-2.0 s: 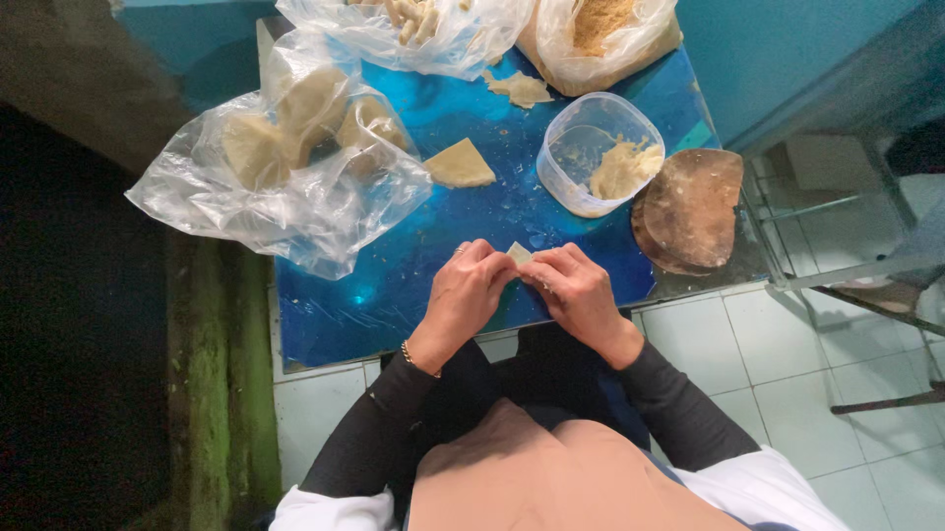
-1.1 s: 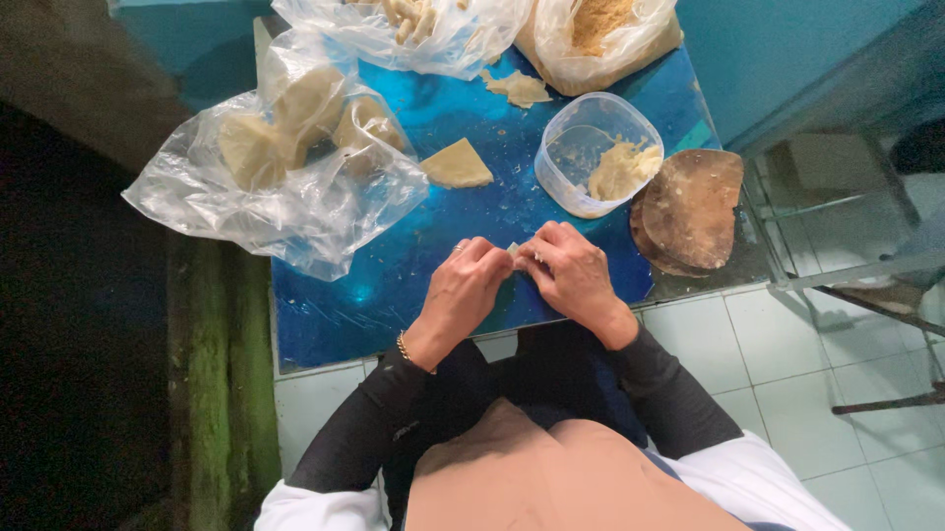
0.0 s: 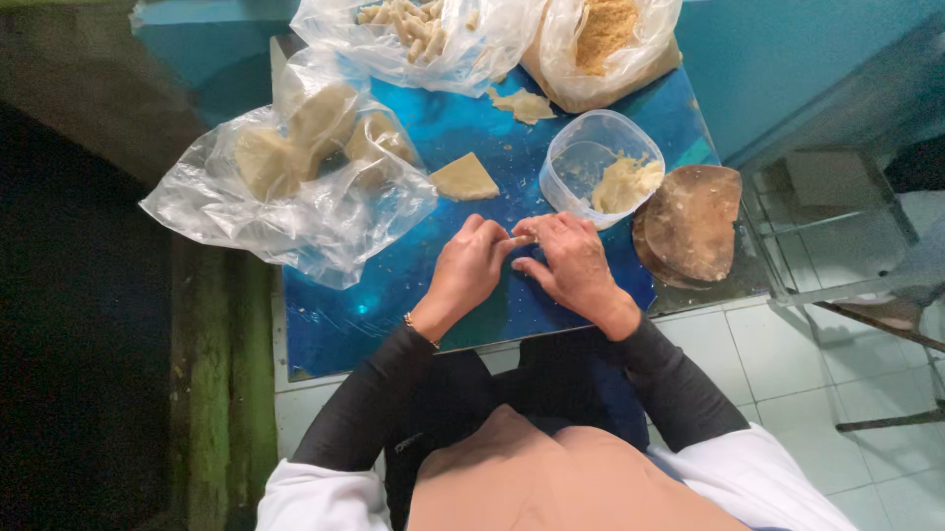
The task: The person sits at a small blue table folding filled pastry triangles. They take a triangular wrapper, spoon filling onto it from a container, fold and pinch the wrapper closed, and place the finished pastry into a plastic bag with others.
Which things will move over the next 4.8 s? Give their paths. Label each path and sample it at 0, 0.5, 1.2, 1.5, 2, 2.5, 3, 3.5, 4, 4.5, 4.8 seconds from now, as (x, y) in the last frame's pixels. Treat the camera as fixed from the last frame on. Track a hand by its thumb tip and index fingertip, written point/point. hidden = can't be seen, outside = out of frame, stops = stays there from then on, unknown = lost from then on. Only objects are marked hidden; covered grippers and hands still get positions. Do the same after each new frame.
small rolled pastry: (520, 240) outside hidden hidden hidden hidden hidden hidden hidden hidden hidden
pale pastry wrapper: hidden hidden (464, 160) (512, 169) (526, 272) stops
left hand: (509, 242)/(500, 244) (504, 231)/(494, 245) (493, 227)/(475, 185) (483, 228)/(471, 192) (502, 290)/(503, 281) stops
right hand: (519, 263)/(520, 231) (479, 7)/outside (475, 143)/(472, 141) (533, 167)/(527, 163) (584, 248)/(589, 207) (611, 233)/(610, 225) (560, 271)/(526, 244) (556, 278)/(527, 251) (786, 428)/(802, 452) (595, 22)/(587, 19) (607, 40)/(606, 44)

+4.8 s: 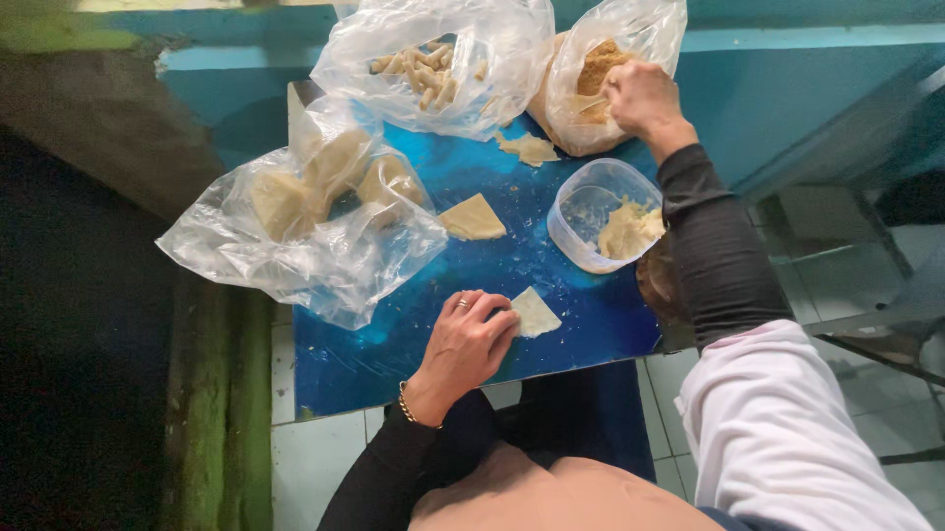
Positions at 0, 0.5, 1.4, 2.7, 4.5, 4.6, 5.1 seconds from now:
pale pastry wrapper: (533, 314) (531, 313) (528, 316) (526, 313) (523, 316) (522, 316) (514, 315)
small plastic spoon: (600, 103) (615, 91) (620, 93) (608, 128) hidden hidden hidden
left hand: (513, 331)/(512, 322) (507, 327)/(510, 319) (505, 330)/(503, 326) (505, 326)/(503, 321) (526, 345)/(525, 313) (522, 343)/(519, 316) (489, 325)/(477, 318)
right hand: (607, 86)/(606, 89) (647, 87)/(649, 93) (649, 92)/(651, 92) (646, 124)/(641, 130) (618, 85)/(600, 60) (606, 161)/(595, 134) (537, 324)/(543, 315)

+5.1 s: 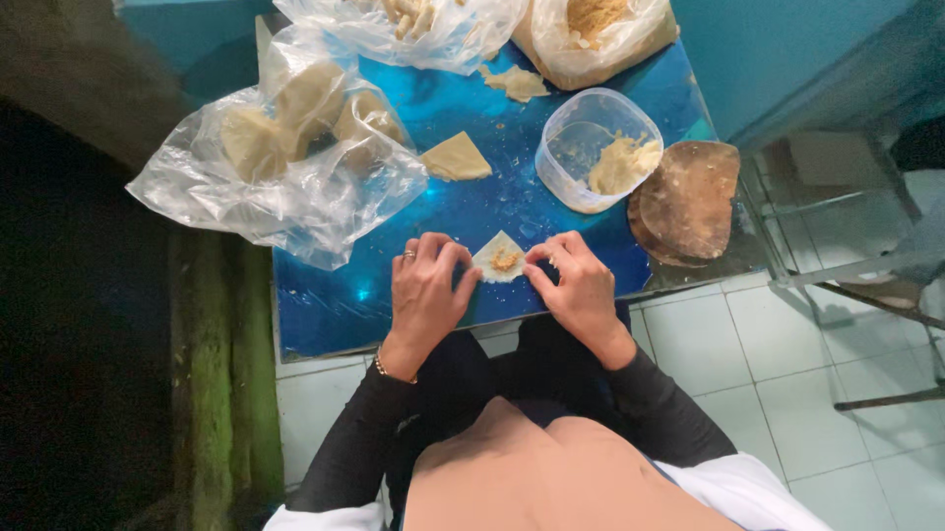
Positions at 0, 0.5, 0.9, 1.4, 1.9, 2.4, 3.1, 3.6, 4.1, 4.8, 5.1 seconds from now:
pale pastry wrapper: (502, 260) (505, 260) (504, 260) (500, 259) (499, 253) (500, 248) (507, 251) (511, 249) (512, 241) (482, 108) outside
left hand: (477, 271)/(465, 264) (485, 271)/(473, 257) (487, 271)/(476, 245) (488, 267)/(480, 257) (493, 280)/(498, 269) (493, 251)/(486, 247) (496, 255)/(494, 256) (497, 255)/(498, 254) (500, 245)/(496, 244) (480, 206)/(479, 211) (481, 210)/(480, 220)
right hand: (526, 268)/(532, 259) (532, 264)/(542, 257) (527, 268)/(539, 249) (516, 262)/(520, 254) (512, 284)/(507, 261) (508, 252)/(507, 244) (513, 258)/(517, 249) (515, 252)/(512, 240) (516, 247)/(510, 233) (498, 121)/(498, 113) (462, 6)/outside

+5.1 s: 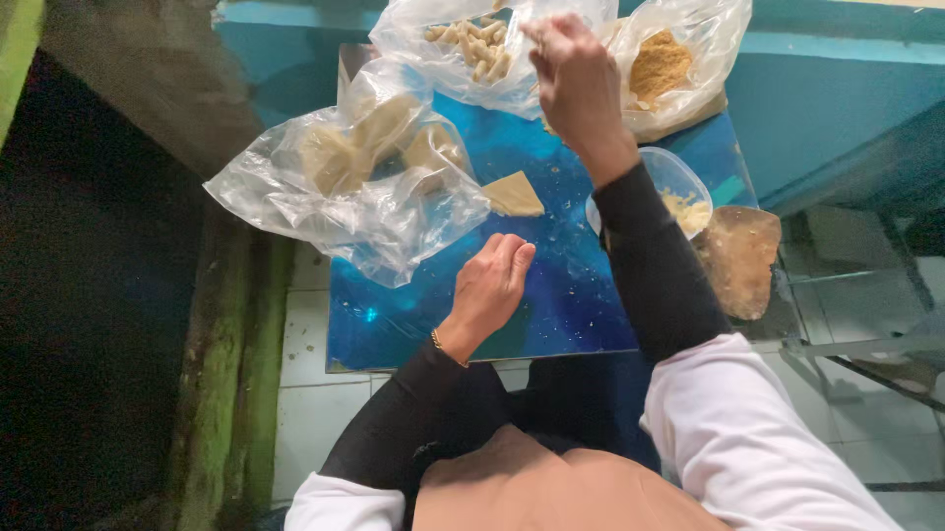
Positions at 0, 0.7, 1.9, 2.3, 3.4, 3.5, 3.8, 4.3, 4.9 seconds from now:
pale pastry wrapper: hidden (509, 192) (559, 295) stops
left hand: (529, 246)/(524, 255) (503, 242)/(503, 227) (531, 310)/(539, 300) (533, 312)/(540, 302) (527, 311)/(534, 304) stops
right hand: (535, 60)/(527, 40) (528, 190)/(523, 188) (645, 265)/(646, 244) (641, 263)/(643, 257) (581, 305)/(544, 280) (587, 309)/(552, 292) (695, 183)/(683, 156) (660, 84)/(659, 82) (701, 83)/(691, 90)

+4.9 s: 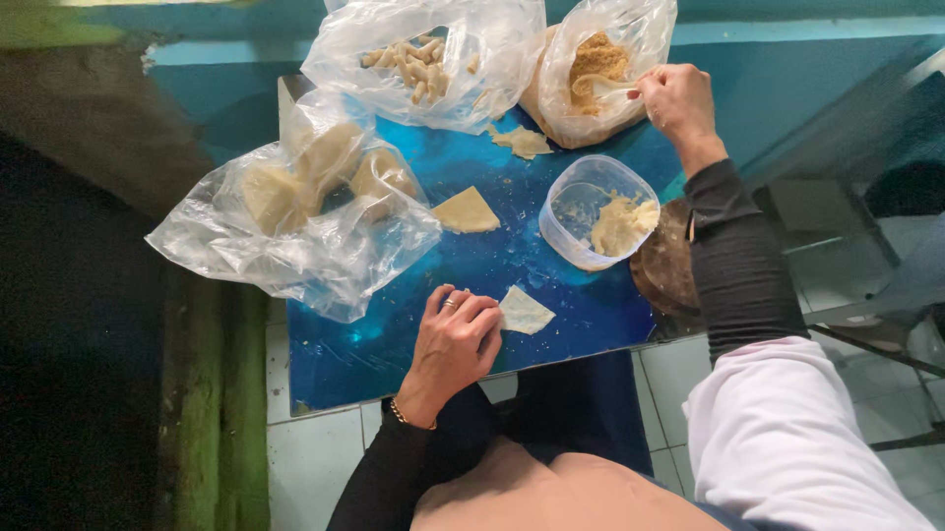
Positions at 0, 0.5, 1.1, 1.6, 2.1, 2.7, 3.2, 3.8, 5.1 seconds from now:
small plastic spoon: (608, 87) (581, 194) (547, 297) (553, 296) (625, 95) hidden hidden hidden hidden
left hand: (496, 328)/(496, 319) (486, 311)/(492, 294) (507, 333)/(521, 307) (512, 338)/(525, 310) (495, 322)/(489, 313) (502, 324)/(487, 316) (500, 318)/(491, 316) (511, 326)/(505, 308) (511, 298)/(500, 290)
right hand: (644, 79)/(636, 86) (635, 194)/(623, 197) (580, 297)/(574, 289) (588, 299)/(583, 291) (679, 99)/(667, 102) (556, 302)/(565, 294) (542, 312)/(553, 306) (536, 324)/(541, 303) (520, 307)/(525, 301)

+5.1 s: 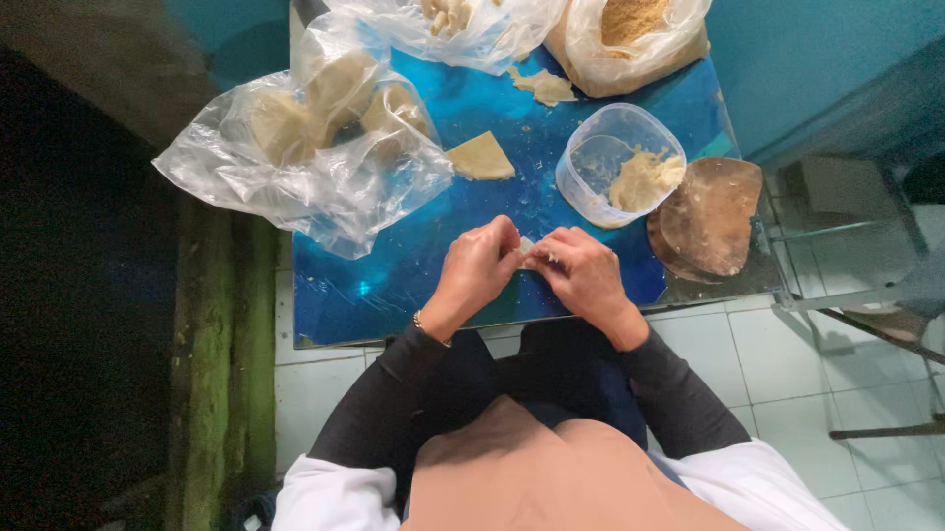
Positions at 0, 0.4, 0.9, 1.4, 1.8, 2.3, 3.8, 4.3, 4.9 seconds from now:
pale pastry wrapper: (526, 254) (526, 252) (527, 251) (530, 244) (530, 234) (534, 225) hidden hidden hidden
left hand: (520, 253)/(510, 244) (518, 259)/(514, 259) (517, 260)/(516, 259) (516, 246)/(514, 247) (516, 240)/(516, 236) (530, 242)/(523, 231) (494, 205)/(484, 212) (476, 184)/(479, 168) (491, 200)/(489, 180)
right hand: (529, 262)/(534, 257) (532, 270)/(536, 262) (537, 252)/(536, 242) (535, 252)/(532, 237) (538, 241)/(533, 224) (529, 207)/(519, 194) (482, 155)/(486, 154) (484, 163)/(485, 156) (575, 199)/(577, 168)

